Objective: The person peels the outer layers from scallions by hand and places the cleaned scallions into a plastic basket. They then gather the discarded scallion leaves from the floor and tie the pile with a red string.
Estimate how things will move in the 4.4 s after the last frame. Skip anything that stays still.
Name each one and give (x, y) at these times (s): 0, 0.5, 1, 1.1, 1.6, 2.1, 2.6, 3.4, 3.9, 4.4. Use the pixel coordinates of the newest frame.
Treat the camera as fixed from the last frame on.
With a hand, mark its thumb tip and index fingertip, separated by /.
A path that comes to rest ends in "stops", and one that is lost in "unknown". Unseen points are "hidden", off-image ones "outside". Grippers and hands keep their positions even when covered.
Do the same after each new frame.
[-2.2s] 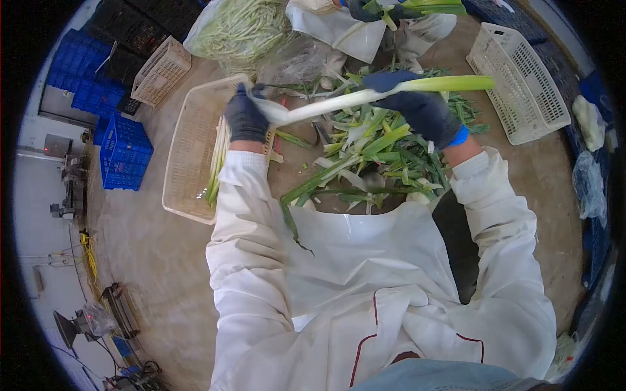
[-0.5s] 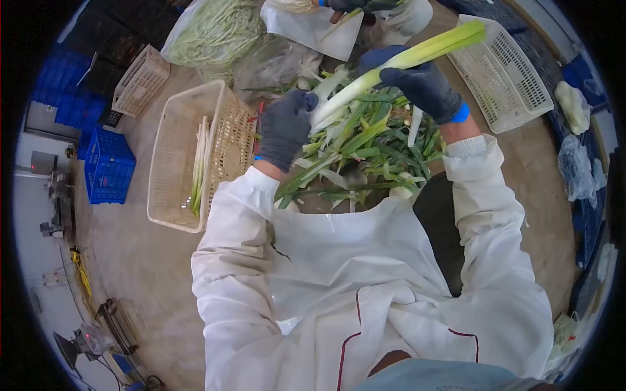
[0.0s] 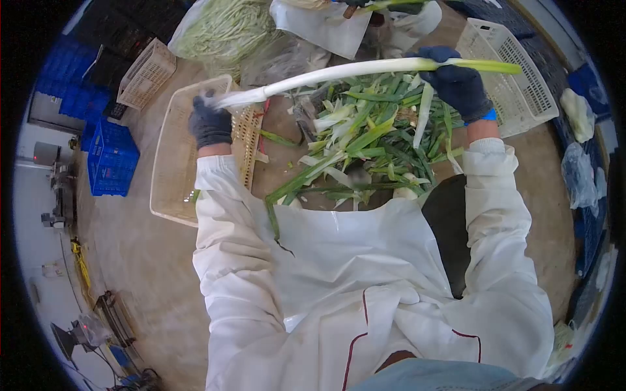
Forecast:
long white and green scallion: (391, 65) (419, 57) (412, 53) (403, 56) (423, 63) (420, 67) (424, 65) (443, 84) (345, 78) (380, 71)
translucent white scallion skin: (231, 100) (189, 121) (314, 126) stops
thin strip of scallion skin: hidden hidden hidden hidden hidden hidden (316, 98) (283, 78) hidden hidden
left hand: (220, 103)/(208, 93) (188, 113)/(183, 119) (302, 95)/(305, 78) (305, 94)/(306, 73) (298, 95)/(301, 82) (300, 95)/(308, 86) (299, 96)/(302, 94) (275, 98)/(271, 95) (336, 70)/(328, 55) (165, 94)/(160, 85)
right hand: (425, 73)/(420, 56) (496, 69)/(484, 51) (483, 55)/(466, 38) (455, 61)/(445, 40) (477, 56)/(460, 38) (473, 61)/(457, 42) (465, 58)/(449, 39) (464, 59)/(447, 36) (348, 103)/(341, 70) (386, 83)/(377, 57)

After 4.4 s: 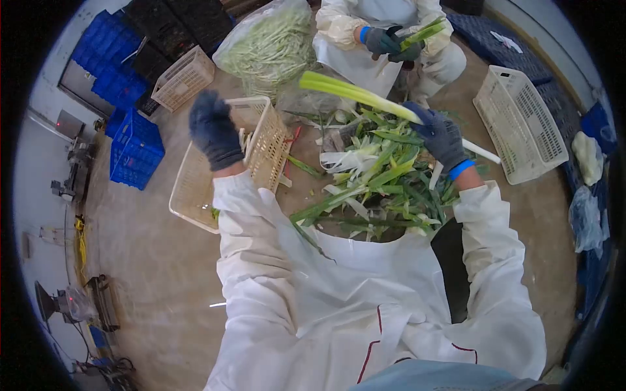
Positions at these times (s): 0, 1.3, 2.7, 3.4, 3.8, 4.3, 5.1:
long white and green scallion: (409, 115) hidden hidden (238, 170) (238, 170) hidden hidden
long green scallion leaf: (321, 206) (321, 206) (374, 171) hidden hidden hidden hidden
left hand: (221, 101)/(218, 91) (316, 145)/(309, 128) (335, 147)/(334, 136) (384, 166)/(376, 154) (378, 151)/(372, 150) (345, 136)/(345, 131) (365, 222)/(362, 219)
right hand: (413, 126)/(407, 103) (430, 131)/(435, 125) (456, 143)/(463, 145) (441, 149)/(442, 149) (416, 148)/(417, 146) (459, 134)/(455, 131) (446, 173)/(449, 163)

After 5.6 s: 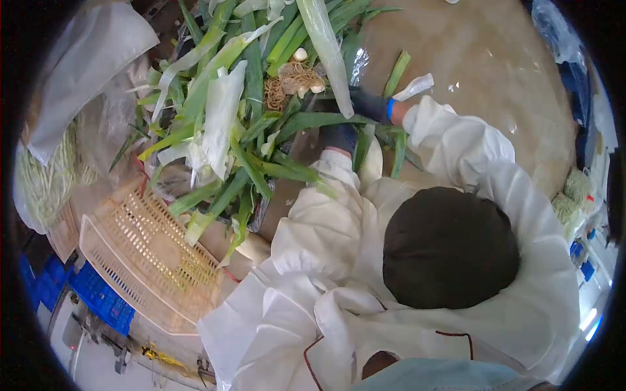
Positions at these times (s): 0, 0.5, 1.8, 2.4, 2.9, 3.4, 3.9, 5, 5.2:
handful of leaves and white peels: (347, 121) (304, 113) (237, 88) hidden hidden hidden hidden hidden hidden
bunch of green scallion leaves: hidden hidden hidden (388, 93) (342, 120) (349, 103) (244, 120) (231, 150) (231, 150)
left hand: (355, 110)/(345, 101) (342, 133)/(293, 97) (256, 133)/(235, 106) (339, 203)/(336, 192) (331, 138)/(322, 129) (381, 132)/(350, 96) (286, 146)/(238, 104) (248, 256)/(242, 253) (331, 233)/(331, 226)
right hand: (341, 99)/(334, 94) (373, 129)/(343, 89) (315, 18)/outside (427, 70)/(442, 66) (341, 107)/(342, 81) (380, 112)/(357, 95) (251, 129)/(228, 100) (318, 137)/(317, 130) (338, 122)/(335, 113)

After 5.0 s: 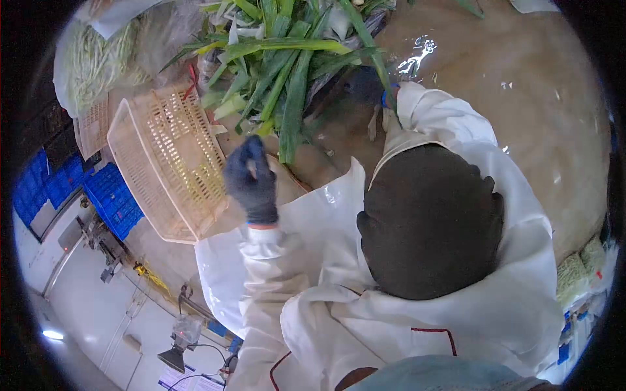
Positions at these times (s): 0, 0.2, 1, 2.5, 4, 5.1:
short green leaf piece: hidden (427, 117) (435, 83) hidden hidden hidden
wooden-handled knife: (461, 116) (461, 116) (461, 116) (416, 60) (249, 123) (297, 93)
red string: (192, 80) (192, 80) (192, 80) (192, 80) (273, 190) (274, 107)
left hand: (265, 142)/(260, 138) (352, 163)/(354, 157) (371, 97)/(370, 86) (303, 47)/(282, 15) (276, 193)/(275, 197) (277, 140)/(271, 131)
right hand: (367, 83)/(368, 78) (389, 70)/(387, 62) (429, 66)/(436, 60) (415, 70)/(425, 61) (284, 149)/(272, 116) (312, 132)/(307, 101)

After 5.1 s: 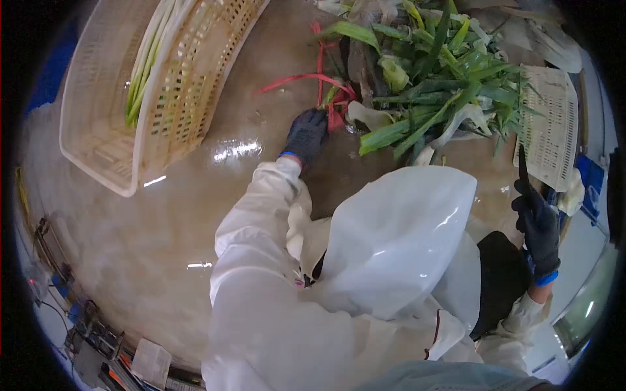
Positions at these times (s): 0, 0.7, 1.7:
wooden-handled knife: (523, 178) (527, 186) (535, 189)
red string: (328, 93) (335, 84) (445, 67)
left hand: (327, 130)/(327, 116) (343, 111)/(340, 105) (446, 102)/(456, 90)
right hand: (524, 206)/(522, 185) (527, 210)/(523, 188) (532, 223)/(534, 202)

